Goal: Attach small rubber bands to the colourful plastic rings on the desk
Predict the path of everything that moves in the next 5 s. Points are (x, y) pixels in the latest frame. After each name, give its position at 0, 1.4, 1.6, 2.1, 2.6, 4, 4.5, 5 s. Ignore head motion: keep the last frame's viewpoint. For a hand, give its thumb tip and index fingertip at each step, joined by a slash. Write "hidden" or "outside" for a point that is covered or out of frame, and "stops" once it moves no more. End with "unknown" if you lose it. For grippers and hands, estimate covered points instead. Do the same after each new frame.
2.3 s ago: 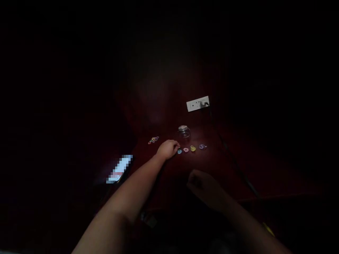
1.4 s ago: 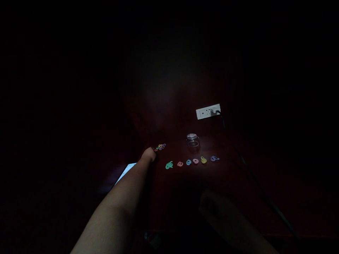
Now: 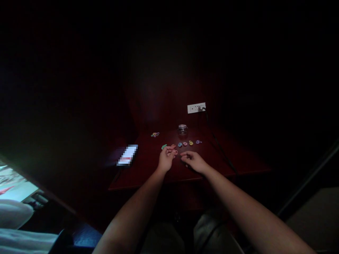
small coral-pink plastic ring clip: (175, 152) (185, 155) stops
left hand: (175, 151)/(173, 150) (184, 156)/(181, 154) (184, 156)/(181, 153) (186, 157)/(186, 156) (184, 155)/(185, 155) (185, 156)/(185, 156) stops
right hand: (182, 159)/(181, 157) (186, 155)/(187, 156) stops

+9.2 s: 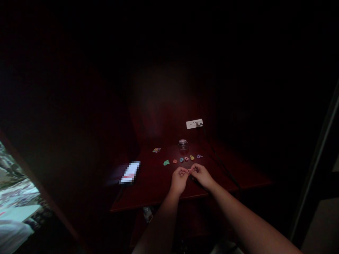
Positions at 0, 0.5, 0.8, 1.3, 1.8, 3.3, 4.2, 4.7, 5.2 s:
right hand: (189, 171)/(192, 172) (190, 169)/(191, 171) (192, 167)/(192, 169) (190, 170)/(191, 173) (190, 170)/(191, 171) (189, 170)/(190, 169) (192, 167)/(192, 169) (193, 166)/(194, 169) (194, 165)/(195, 168)

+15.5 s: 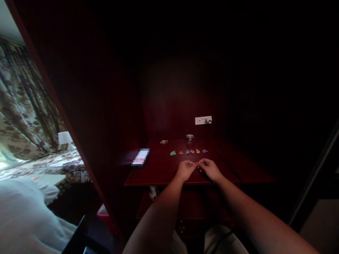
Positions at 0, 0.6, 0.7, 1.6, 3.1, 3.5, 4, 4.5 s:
small coral-pink plastic ring clip: (197, 164) (197, 164) (197, 164) (197, 164) (198, 167) (198, 167) (182, 151) (180, 152)
left hand: (195, 167)/(196, 167) (196, 166)/(196, 166) (196, 166)/(196, 167) (195, 166)/(195, 167) (198, 168)/(198, 170) (198, 169)/(198, 170) (184, 152)/(181, 155) (180, 149)/(179, 149)

